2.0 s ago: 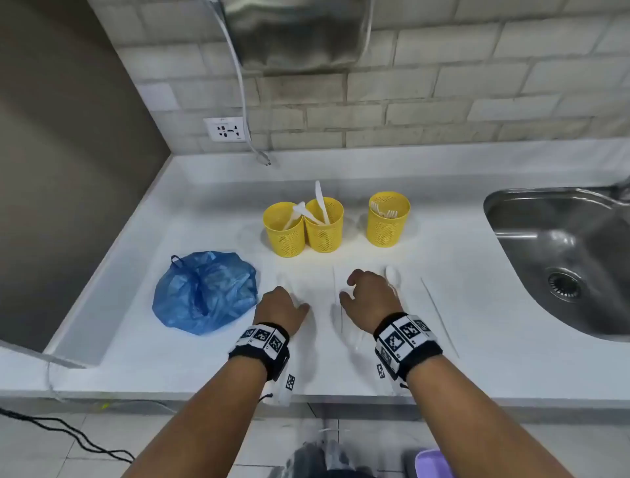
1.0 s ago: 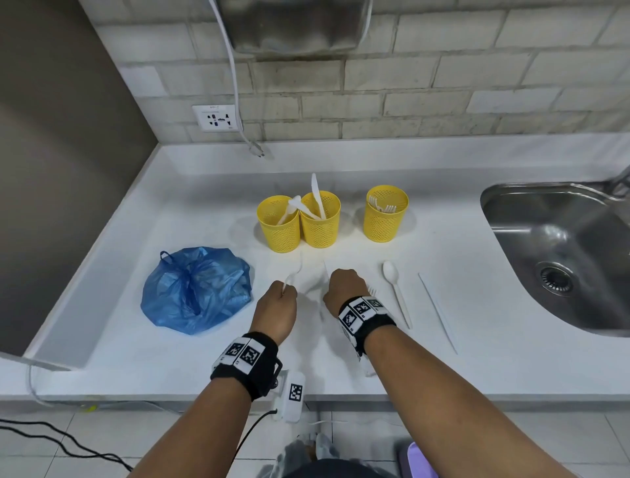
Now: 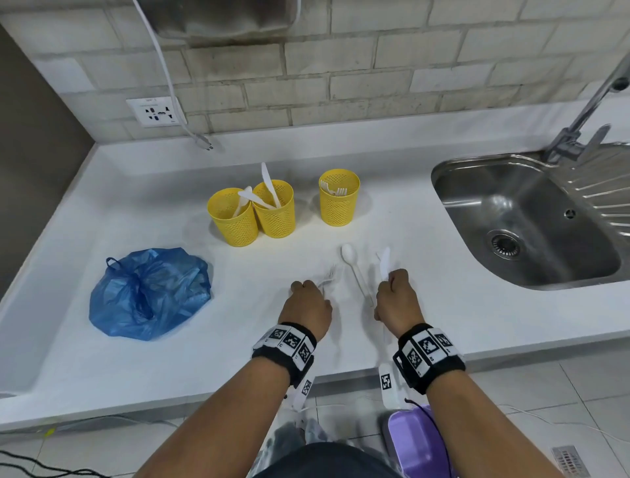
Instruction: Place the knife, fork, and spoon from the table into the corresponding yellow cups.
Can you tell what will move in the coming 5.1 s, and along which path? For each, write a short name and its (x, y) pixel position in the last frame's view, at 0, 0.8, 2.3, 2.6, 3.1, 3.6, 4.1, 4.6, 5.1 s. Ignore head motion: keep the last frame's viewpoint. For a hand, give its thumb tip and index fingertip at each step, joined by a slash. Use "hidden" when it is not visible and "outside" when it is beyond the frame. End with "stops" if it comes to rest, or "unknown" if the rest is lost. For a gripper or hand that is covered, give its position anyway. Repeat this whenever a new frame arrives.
white plastic fork: (328, 281) (333, 278) (318, 275) (317, 271) (328, 265) (313, 266) (302, 266) (268, 266) (221, 250)
white plastic knife: (384, 270) (365, 263) (386, 264) (389, 263) (356, 280) (342, 286) (326, 287) (289, 282) (229, 243)
white plastic spoon: (355, 271) (355, 271) (355, 271) (355, 271) (355, 271) (353, 266) (352, 263) (351, 261) (306, 241)
left hand: (326, 298)/(312, 292) (331, 288)/(323, 290) (320, 285)/(316, 301) (322, 282)/(316, 295) (348, 285)/(341, 284) (333, 295)/(322, 296) (327, 296)/(307, 293) (297, 293)/(272, 294) (253, 275)/(229, 277)
right hand: (387, 285)/(385, 287) (343, 263)/(352, 281) (394, 277)/(397, 271) (397, 276)/(399, 273) (352, 277)/(365, 286) (337, 273)/(344, 280) (329, 265)/(339, 273) (347, 271)/(361, 269) (311, 261)/(316, 261)

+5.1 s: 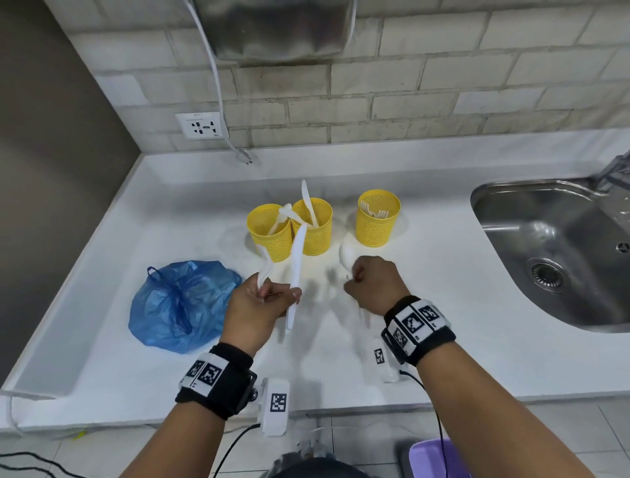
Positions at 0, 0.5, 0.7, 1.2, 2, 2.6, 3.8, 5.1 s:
white plastic fork: (264, 270) (218, 244) (220, 234) (249, 210) (309, 195) (398, 172) (389, 212) (370, 212)
white plastic knife: (294, 277) (245, 244) (244, 235) (271, 213) (336, 183) (332, 206) (308, 176) (333, 204)
white plastic spoon: (350, 266) (269, 186) (266, 196) (265, 204) (264, 215) stops
left hand: (294, 297)/(271, 299) (246, 264)/(218, 266) (245, 255)/(216, 255) (273, 231)/(258, 231) (315, 230)/(322, 214) (336, 222)/(328, 202) (315, 190)/(313, 178) (323, 228)/(323, 216)
right hand: (350, 284)/(355, 285) (275, 190)/(277, 197) (272, 200)/(274, 207) (283, 183)/(284, 178) (306, 202)/(309, 199) (397, 170)/(399, 177) (394, 224)/(391, 224) (396, 203)/(395, 192)

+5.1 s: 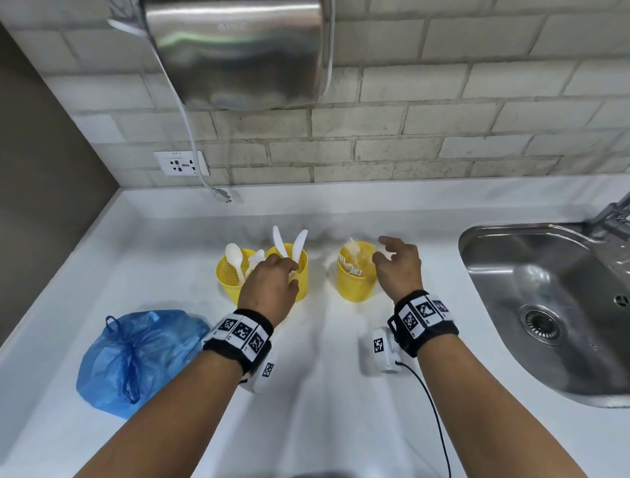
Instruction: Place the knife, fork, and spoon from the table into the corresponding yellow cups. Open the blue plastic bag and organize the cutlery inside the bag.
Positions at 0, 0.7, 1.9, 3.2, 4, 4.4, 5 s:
blue plastic bag: (139, 360) (139, 360) (139, 360) (240, 377) (317, 379) stops
left hand: (296, 280)/(296, 266) (300, 282)/(306, 276) (151, 418)/(103, 385) (219, 376)/(216, 348) (298, 371)/(289, 334) (300, 368)/(302, 354) (260, 351)/(262, 346)
right hand: (374, 254)/(374, 241) (359, 291)/(362, 279) (230, 404)/(236, 346) (235, 418)/(259, 348) (335, 415)/(330, 343) (324, 370)/(323, 353) (375, 355)/(371, 353)

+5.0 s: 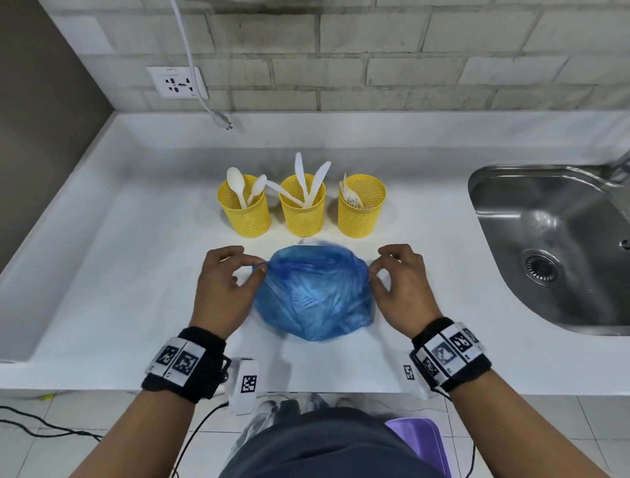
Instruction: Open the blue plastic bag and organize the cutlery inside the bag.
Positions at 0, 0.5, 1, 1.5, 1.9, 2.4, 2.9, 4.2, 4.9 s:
left hand: (262, 269)/(264, 263) (296, 269)/(285, 262) (217, 274)/(208, 268) (270, 262)/(230, 213) (267, 274)/(260, 272) (240, 242)/(244, 242) (235, 252)/(246, 259) (248, 294)/(254, 274) (247, 245)/(257, 254)
right hand: (375, 278)/(371, 276) (345, 279)/(355, 270) (397, 301)/(396, 292) (384, 255)/(384, 238) (349, 281)/(358, 266) (377, 258)/(366, 258) (375, 261)/(367, 262) (363, 266)/(365, 264) (374, 245)/(384, 261)

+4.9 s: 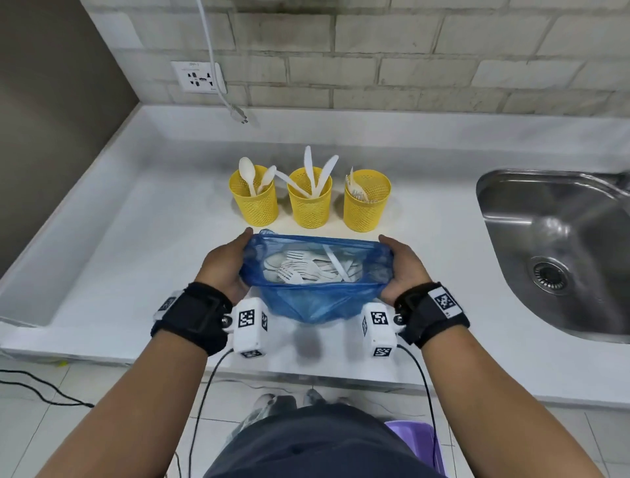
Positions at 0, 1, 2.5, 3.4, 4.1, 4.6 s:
pile of white plastic cutlery: (312, 267) (313, 272) (308, 273) (310, 280) stops
left hand: (253, 230)/(262, 239) (249, 233)/(256, 251) (263, 313)/(270, 295) (260, 247)/(262, 253) (260, 238)/(269, 255) (256, 273)/(253, 284)
right hand: (375, 237)/(383, 252) (374, 240)/(366, 253) (356, 297)/(355, 280) (360, 242)/(357, 252) (360, 245)/(356, 255) (352, 277)/(366, 286)

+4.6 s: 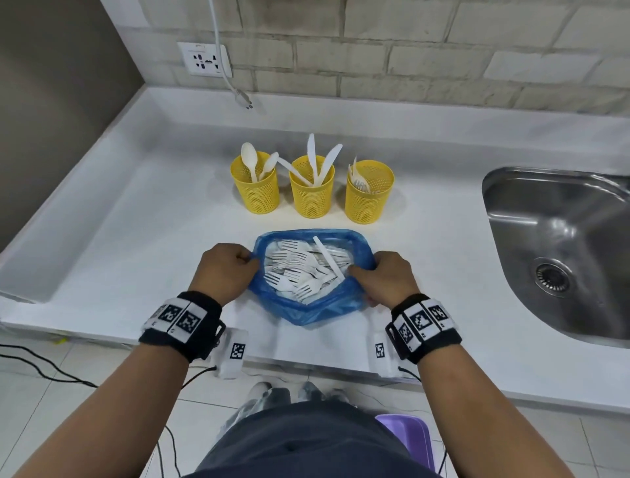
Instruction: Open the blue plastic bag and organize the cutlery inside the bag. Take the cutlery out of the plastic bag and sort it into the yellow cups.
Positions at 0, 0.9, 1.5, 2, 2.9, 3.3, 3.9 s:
blue plastic bag: (311, 276) (313, 277) (305, 268) (299, 263) (280, 257) (281, 258) (271, 281)
pile of white plastic cutlery: (306, 268) (309, 272) (304, 265) (298, 258) (284, 250) (282, 246) (275, 271)
left hand: (254, 260)/(250, 270) (271, 291)/(257, 278) (270, 266)/(237, 266) (265, 285)/(241, 265) (252, 266)/(241, 240) (266, 299)/(269, 272) (247, 282)/(226, 298)
right hand: (350, 268)/(364, 277) (346, 295)/(350, 305) (353, 266)/(363, 271) (328, 245)/(344, 256) (311, 267)/(313, 275) (314, 274)/(331, 291) (296, 282)/(307, 299)

